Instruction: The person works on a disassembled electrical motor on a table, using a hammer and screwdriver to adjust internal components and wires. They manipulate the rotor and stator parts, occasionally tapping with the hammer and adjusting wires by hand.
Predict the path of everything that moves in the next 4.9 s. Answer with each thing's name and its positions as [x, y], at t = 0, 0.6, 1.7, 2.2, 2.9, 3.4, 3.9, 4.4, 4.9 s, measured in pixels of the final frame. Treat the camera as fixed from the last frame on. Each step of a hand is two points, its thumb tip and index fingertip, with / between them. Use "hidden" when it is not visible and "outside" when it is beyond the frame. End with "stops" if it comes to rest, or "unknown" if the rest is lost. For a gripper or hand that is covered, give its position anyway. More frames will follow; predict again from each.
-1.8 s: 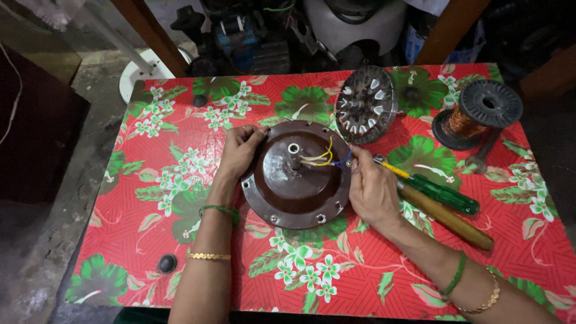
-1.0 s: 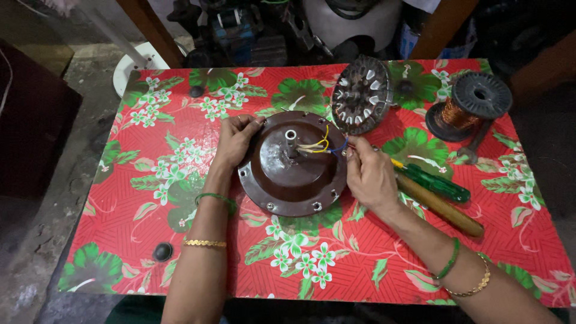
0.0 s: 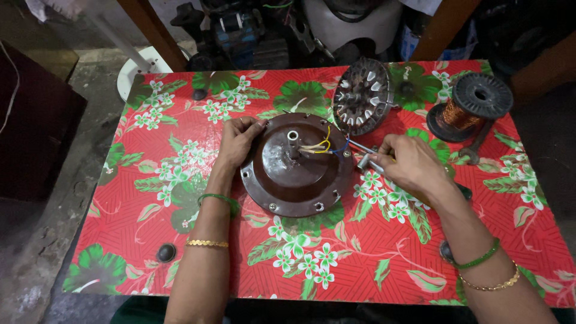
right hand: [373, 158]/[385, 157] [364, 154]/[389, 159] stops

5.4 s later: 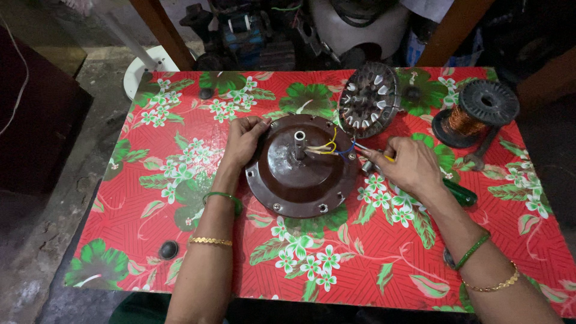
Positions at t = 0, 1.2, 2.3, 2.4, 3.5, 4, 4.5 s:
brown round fan motor housing with shaft and wires: [301, 166] [303, 167] [304, 173] stops
hammer with wooden handle: [421, 192] [421, 192] [429, 203] [428, 206] [431, 203] [433, 202] [437, 202]
left hand: [268, 120]/[271, 130] [288, 113]/[289, 113] [318, 114]/[329, 126] [322, 110]/[327, 128] [311, 107]/[324, 129] [310, 108]/[323, 130] [307, 110]/[320, 129]
right hand: [366, 156]/[392, 164] [365, 158]/[391, 166] [408, 204]/[420, 190] [412, 205]/[418, 193] [411, 191]/[406, 175] [411, 189]/[409, 173] [414, 188]/[412, 171]

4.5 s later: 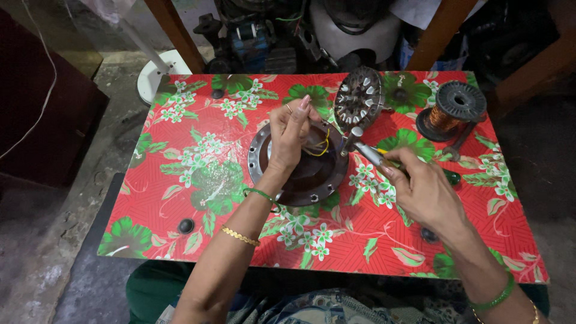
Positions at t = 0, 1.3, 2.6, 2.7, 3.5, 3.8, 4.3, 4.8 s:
hammer with wooden handle: [408, 178] [357, 151] [398, 133] [374, 160] [380, 158] [368, 167] [365, 159] [365, 158]
left hand: [302, 104]/[313, 121] [281, 109]/[304, 113] [291, 93]/[314, 119] [295, 95]/[315, 120] [301, 79]/[324, 121] [298, 98]/[319, 113] [289, 81]/[314, 101] [285, 74]/[311, 102]
right hand: [389, 168]/[388, 155] [341, 157]/[345, 135] [383, 133]/[397, 125] [365, 145]/[380, 137] [369, 154]/[383, 147] [356, 162]/[369, 151] [354, 155]/[370, 145] [355, 160]/[371, 149]

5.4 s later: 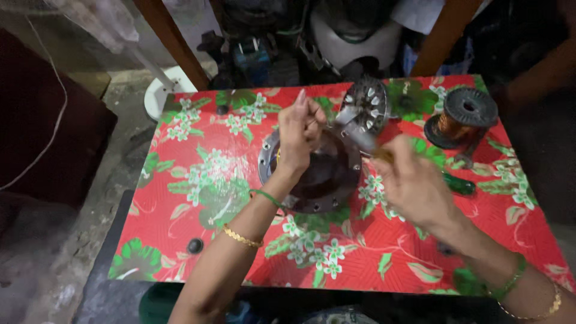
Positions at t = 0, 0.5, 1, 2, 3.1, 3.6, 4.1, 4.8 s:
brown round fan motor housing with shaft and wires: [310, 167] [312, 167] [308, 164] [313, 163] [310, 163] [313, 160] [312, 164] [307, 152]
hammer with wooden handle: [390, 159] [412, 159] [370, 176] [405, 142] [426, 191] [419, 189] stops
round stator with white slot insulation: [365, 108] [365, 108] [365, 108] [365, 108] [365, 108] [365, 108] [365, 108] [355, 84]
left hand: [297, 93]/[321, 118] [315, 87]/[337, 139] [301, 115]/[321, 117] [283, 100]/[313, 115] [314, 123]/[311, 115] [321, 109]/[332, 121] [289, 101]/[310, 116] [289, 85]/[311, 104]
right hand: [376, 158]/[392, 150] [399, 158]/[416, 149] [358, 176]/[373, 166] [381, 143]/[401, 138] [407, 192]/[420, 184] [359, 159]/[359, 145] [353, 181]/[361, 165] [337, 61]/[339, 49]

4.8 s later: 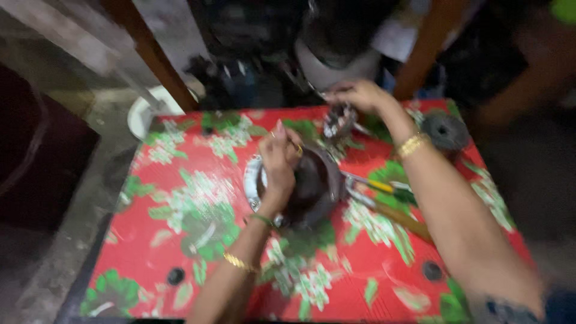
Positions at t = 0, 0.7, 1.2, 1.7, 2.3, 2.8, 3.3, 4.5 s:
brown round fan motor housing with shaft and wires: [294, 184] [294, 184] [297, 188] [278, 196] [296, 181] [302, 178] [303, 182] [301, 188]
round stator with white slot insulation: [340, 120] [376, 150] [387, 153] stops
left hand: [277, 121]/[299, 138] [289, 126]/[307, 147] [282, 129]/[305, 149] [257, 120]/[285, 138] [272, 112]/[297, 133] [280, 112]/[306, 133] [283, 116]/[307, 138] [268, 155]/[266, 162]
right hand: [324, 97]/[326, 86] [387, 148]/[377, 111] [358, 150]/[357, 137] [352, 206]/[326, 183] [375, 199]/[352, 230] [379, 199]/[354, 228] [381, 198]/[354, 227] [364, 170]/[353, 189]

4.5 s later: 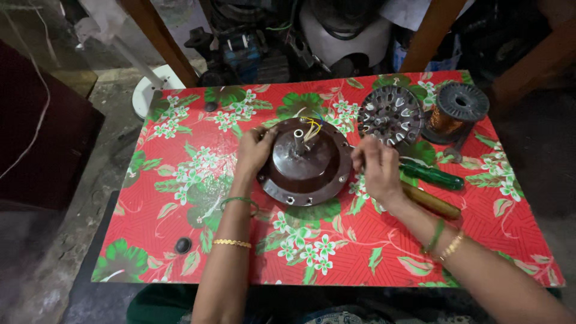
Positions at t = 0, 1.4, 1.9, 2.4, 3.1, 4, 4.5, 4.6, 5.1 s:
left hand: [270, 127]/[269, 135] [265, 132]/[265, 143] [268, 131]/[264, 144] [267, 131]/[261, 146] [266, 130]/[262, 143] [265, 125]/[264, 123] [257, 142]/[259, 139] [258, 132]/[258, 125] [263, 137]/[266, 131]
right hand: [369, 139]/[357, 160] [347, 145]/[349, 138] [345, 149]/[349, 140] [350, 145]/[350, 139] [350, 145]/[349, 138] [345, 148]/[354, 155] [344, 146]/[348, 144] [345, 146]/[349, 136] [344, 147]/[352, 127]

